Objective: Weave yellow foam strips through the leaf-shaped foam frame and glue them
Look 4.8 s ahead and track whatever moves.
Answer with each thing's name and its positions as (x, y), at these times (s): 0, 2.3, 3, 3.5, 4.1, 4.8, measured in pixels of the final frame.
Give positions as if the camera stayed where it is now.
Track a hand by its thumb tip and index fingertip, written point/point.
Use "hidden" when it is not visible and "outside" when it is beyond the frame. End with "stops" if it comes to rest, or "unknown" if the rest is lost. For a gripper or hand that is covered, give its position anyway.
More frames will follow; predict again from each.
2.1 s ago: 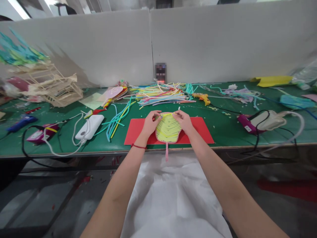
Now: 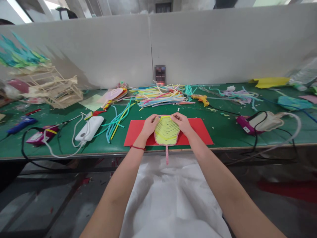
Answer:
yellow woven leaf-shaped fan with pink frame: (167, 130) (165, 132) (165, 132) (164, 125) (164, 119) (167, 119)
orange hot glue gun: (202, 99) (203, 96) (203, 89) (191, 97) (183, 103) (181, 96)
left hand: (159, 118)/(161, 119) (158, 119)/(160, 120) (157, 119)/(159, 120) (155, 113)/(157, 116) (156, 109)/(158, 111) (159, 109)/(161, 110)
right hand: (171, 118)/(172, 119) (207, 100)/(208, 100) (204, 97)/(205, 95) (191, 109)/(192, 107) (186, 113)/(188, 111) (179, 108)/(184, 107)

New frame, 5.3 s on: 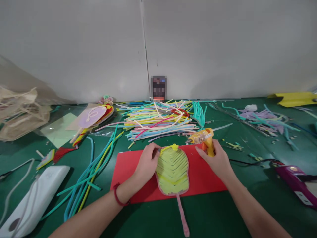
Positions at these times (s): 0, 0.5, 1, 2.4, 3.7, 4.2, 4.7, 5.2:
orange hot glue gun: (204, 138) (204, 139) (197, 141) (193, 142) (197, 141) (197, 141) (199, 140) (203, 139)
left hand: (158, 151)/(161, 150) (156, 147)/(158, 143) (168, 148)/(169, 149) (162, 146)/(165, 146) (165, 149)/(169, 148) stops
right hand: (197, 148)/(205, 147) (198, 148)/(205, 142) (194, 151)/(200, 141) (194, 152)/(196, 143) (197, 151)/(200, 143) (196, 151)/(200, 145) (197, 150)/(202, 144) (205, 145)/(212, 137)

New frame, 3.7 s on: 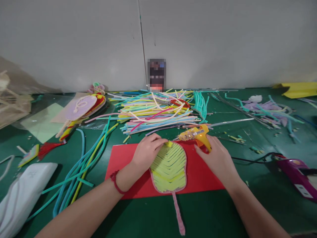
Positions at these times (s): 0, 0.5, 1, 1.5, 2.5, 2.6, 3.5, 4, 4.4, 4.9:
yellow woven leaf-shaped fan with pink frame: (168, 167) (169, 168) (169, 167) (169, 167) (168, 168) (169, 169) (169, 173) stops
orange hot glue gun: (198, 134) (198, 134) (201, 134) (205, 133) stops
left hand: (163, 144)/(167, 142) (164, 144)/(166, 143) (165, 144)/(166, 144) (164, 145)/(166, 143) (164, 146)/(164, 145) (164, 146)/(164, 146) (164, 143)/(166, 140) (168, 148)/(169, 144) stops
right hand: (197, 145)/(201, 137) (197, 145)/(201, 138) (198, 144)/(203, 138) (207, 139)/(214, 131) (180, 144)/(177, 143) (179, 145)/(177, 143) (173, 150)/(174, 145) (176, 145)/(173, 143) (173, 151)/(170, 153) (173, 152)/(172, 153)

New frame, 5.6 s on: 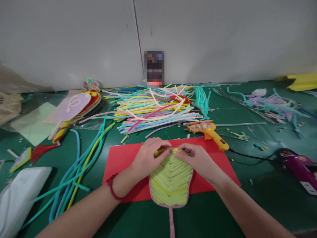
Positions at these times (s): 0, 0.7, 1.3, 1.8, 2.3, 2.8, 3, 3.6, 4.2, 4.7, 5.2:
yellow woven leaf-shaped fan with pink frame: (171, 177) (171, 178) (175, 174) (175, 172) (177, 166) (178, 166) (178, 165) (175, 165) (176, 170) stops
orange hot glue gun: (208, 130) (208, 130) (208, 130) (208, 130) (208, 130) (208, 130) (208, 130) (208, 130) (207, 129) (207, 129) (216, 127)
left hand: (169, 151)/(170, 147) (170, 151)/(170, 148) (169, 150)/(170, 146) (165, 149)/(167, 147) (164, 144)/(167, 141) (164, 144)/(164, 145) (166, 147)/(164, 150) (164, 145)/(165, 152) (165, 148)/(163, 155) (163, 149)/(165, 147) (163, 155)/(166, 150)
right hand: (175, 153)/(173, 155) (175, 153)/(174, 156) (179, 150)/(180, 153) (180, 148)/(179, 150) (185, 144)/(184, 145) (186, 144)/(185, 145) (186, 144)/(185, 145) (183, 144)/(182, 146) (210, 131)/(211, 129) (209, 131)/(211, 134) (216, 135)/(219, 133)

